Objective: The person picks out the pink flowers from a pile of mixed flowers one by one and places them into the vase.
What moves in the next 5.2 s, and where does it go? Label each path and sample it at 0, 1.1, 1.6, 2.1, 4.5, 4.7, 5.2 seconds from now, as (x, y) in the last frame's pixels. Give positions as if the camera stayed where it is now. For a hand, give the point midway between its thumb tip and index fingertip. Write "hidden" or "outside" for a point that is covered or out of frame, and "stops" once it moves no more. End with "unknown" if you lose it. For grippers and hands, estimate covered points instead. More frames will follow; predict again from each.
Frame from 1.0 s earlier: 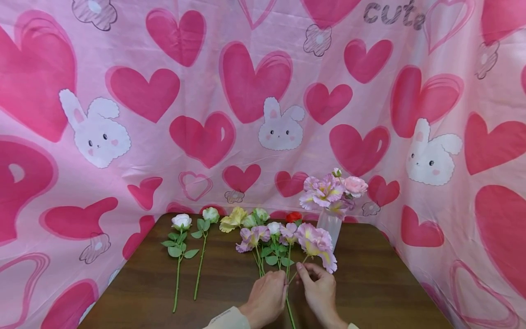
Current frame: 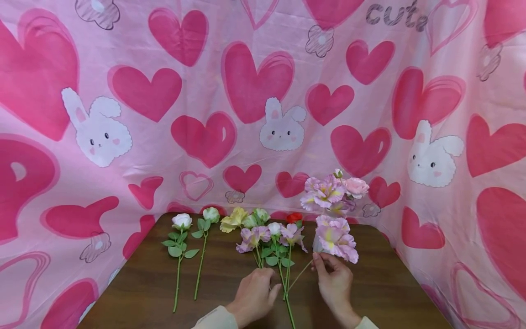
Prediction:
pink and yellow ruffled flower: (332, 243) (359, 229) (363, 218) (362, 212) (341, 210) stops
left hand: (277, 291) (258, 288) stops
right hand: (315, 259) (348, 225) (374, 209) (374, 205) (340, 219) (340, 225) (332, 234)

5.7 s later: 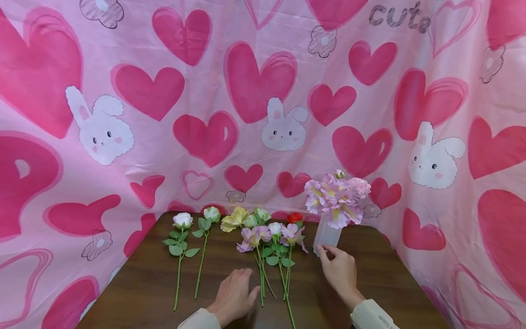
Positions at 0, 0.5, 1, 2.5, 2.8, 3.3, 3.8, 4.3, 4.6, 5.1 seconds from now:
pink and yellow ruffled flower: (255, 242) (255, 242) (255, 242) (255, 242) (254, 242) (254, 242) (257, 239) (262, 236) (261, 228) (266, 228)
left hand: (256, 287) (257, 285) (259, 283) (269, 279) (268, 278) (267, 279) (259, 278) (254, 274) (254, 273) (256, 276)
right hand: (320, 250) (314, 267) (312, 280) (311, 292) stops

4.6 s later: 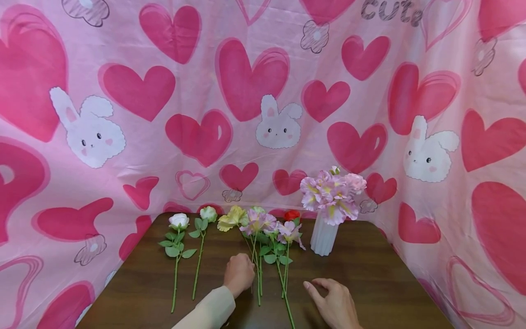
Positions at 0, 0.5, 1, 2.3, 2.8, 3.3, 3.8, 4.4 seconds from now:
pink and yellow ruffled flower: (257, 227) (262, 227) (271, 233) (290, 240) (297, 243) (302, 245) (308, 247) (313, 251)
left hand: (251, 272) (254, 275) (257, 281) (271, 293) (279, 296) (283, 299) (285, 300) (286, 302)
right hand: (308, 287) (308, 287) (307, 287) (306, 285) (303, 283) (300, 278) (299, 272) (299, 272)

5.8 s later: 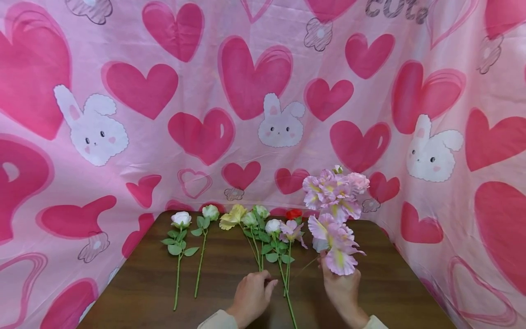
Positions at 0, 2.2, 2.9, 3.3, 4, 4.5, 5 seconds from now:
pink and yellow ruffled flower: (334, 245) (365, 207) (360, 197) (357, 195) (352, 193) (358, 189) (353, 190)
left hand: (276, 288) (259, 288) stops
right hand: (325, 258) (359, 202) (352, 196) (351, 193) (346, 194) (352, 187) (347, 189)

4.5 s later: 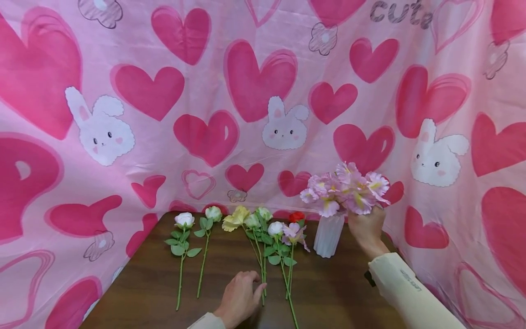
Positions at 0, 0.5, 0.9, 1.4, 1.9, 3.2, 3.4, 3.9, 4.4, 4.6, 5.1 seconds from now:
pink and yellow ruffled flower: (362, 192) (356, 194) (372, 186) (359, 191) (368, 187) (347, 200) stops
right hand: (356, 190) (350, 192) (363, 188) (355, 194) (360, 196) (345, 211) (343, 212) (344, 215) (346, 222) (345, 225) (339, 234)

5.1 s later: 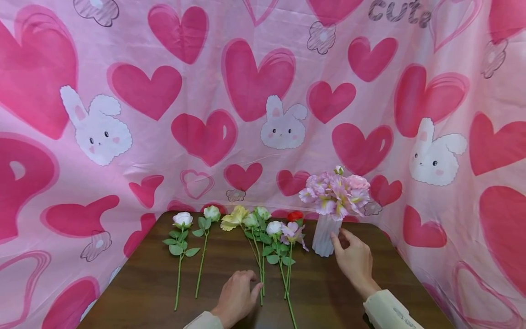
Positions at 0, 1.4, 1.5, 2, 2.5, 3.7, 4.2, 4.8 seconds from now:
pink and yellow ruffled flower: (292, 238) (292, 238) (292, 238) (292, 238) (292, 238) (293, 237) (288, 233) (286, 226)
left hand: (260, 289) (267, 281) (270, 279) (282, 279) (290, 282) (292, 282) (284, 278) (282, 274)
right hand: (337, 233) (324, 281) (324, 282) (325, 287) stops

